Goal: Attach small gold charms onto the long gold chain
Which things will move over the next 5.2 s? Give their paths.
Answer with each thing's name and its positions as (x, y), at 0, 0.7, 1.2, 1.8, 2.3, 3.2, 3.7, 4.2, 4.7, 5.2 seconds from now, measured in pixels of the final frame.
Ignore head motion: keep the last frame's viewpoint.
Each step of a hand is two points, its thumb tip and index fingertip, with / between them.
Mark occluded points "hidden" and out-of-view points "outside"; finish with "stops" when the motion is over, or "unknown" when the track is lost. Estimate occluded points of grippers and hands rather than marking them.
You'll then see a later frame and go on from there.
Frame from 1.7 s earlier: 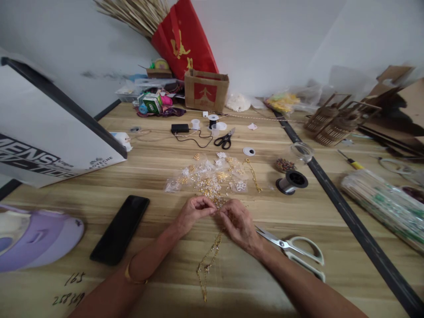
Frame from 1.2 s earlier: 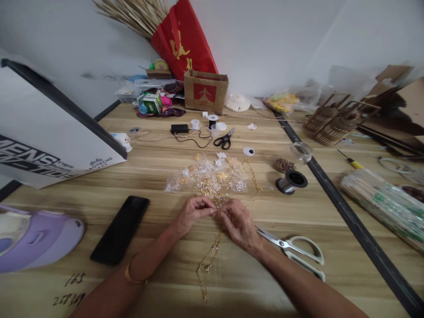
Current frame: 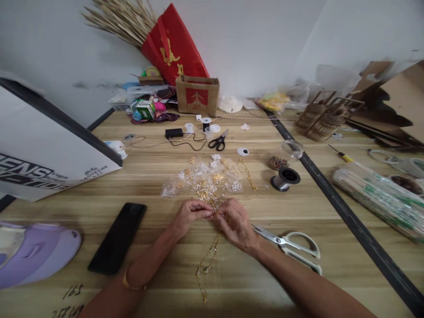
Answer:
left hand: (212, 214)/(212, 212) (213, 214)/(212, 212) (214, 215)/(212, 212) (214, 215)/(213, 213) (214, 214)/(213, 212) (214, 216)/(213, 213) (215, 216)/(214, 213) (215, 216)/(214, 214) (214, 213)/(213, 210) (199, 221)/(200, 200)

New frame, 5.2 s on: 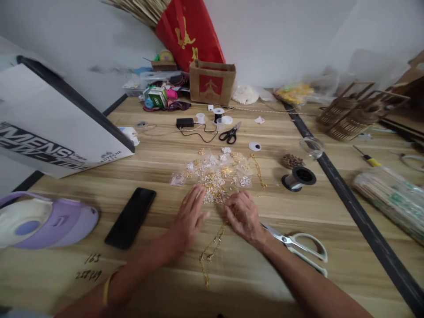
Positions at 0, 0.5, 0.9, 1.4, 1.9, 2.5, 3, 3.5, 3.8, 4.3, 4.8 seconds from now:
left hand: (207, 213)/(209, 193) (219, 215)/(217, 188) (219, 199)/(216, 175) (196, 204)/(198, 207) (197, 211)/(195, 218) (221, 202)/(220, 202) stops

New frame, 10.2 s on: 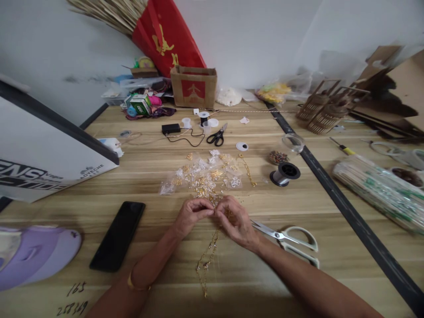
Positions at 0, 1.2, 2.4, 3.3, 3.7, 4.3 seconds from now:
right hand: (218, 213)/(218, 215) (216, 211)/(216, 214) (215, 212)/(215, 212) (229, 197)/(227, 197) (216, 210)/(216, 206) (215, 210)/(214, 210)

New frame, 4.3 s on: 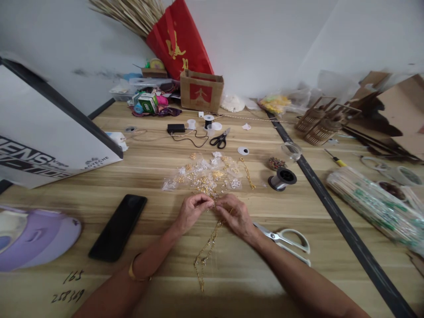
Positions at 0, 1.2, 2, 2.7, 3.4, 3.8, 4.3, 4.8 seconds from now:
left hand: (213, 203)/(213, 206) (208, 196)/(208, 196) (200, 189)/(201, 189) (202, 198)/(204, 199) (201, 194)/(202, 195) (202, 196)/(205, 195) (200, 202)/(202, 205) (197, 197)/(200, 199)
right hand: (217, 207)/(215, 207) (212, 220)/(206, 219) (218, 210)/(215, 211) stops

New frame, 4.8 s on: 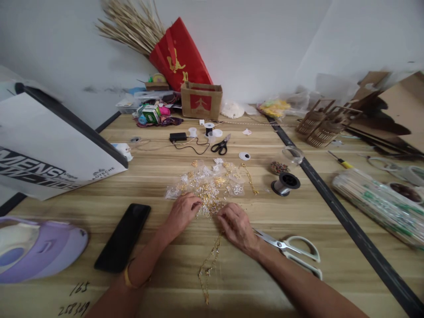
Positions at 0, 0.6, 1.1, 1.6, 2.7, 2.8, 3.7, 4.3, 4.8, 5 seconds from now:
left hand: (199, 205)/(203, 206) (197, 203)/(204, 202) (197, 203)/(203, 202) (198, 201)/(205, 198) (206, 202)/(209, 193) (203, 199)/(207, 193) (206, 200)/(209, 196) (207, 201)/(210, 192) (209, 203)/(212, 193) (208, 206)/(211, 196)

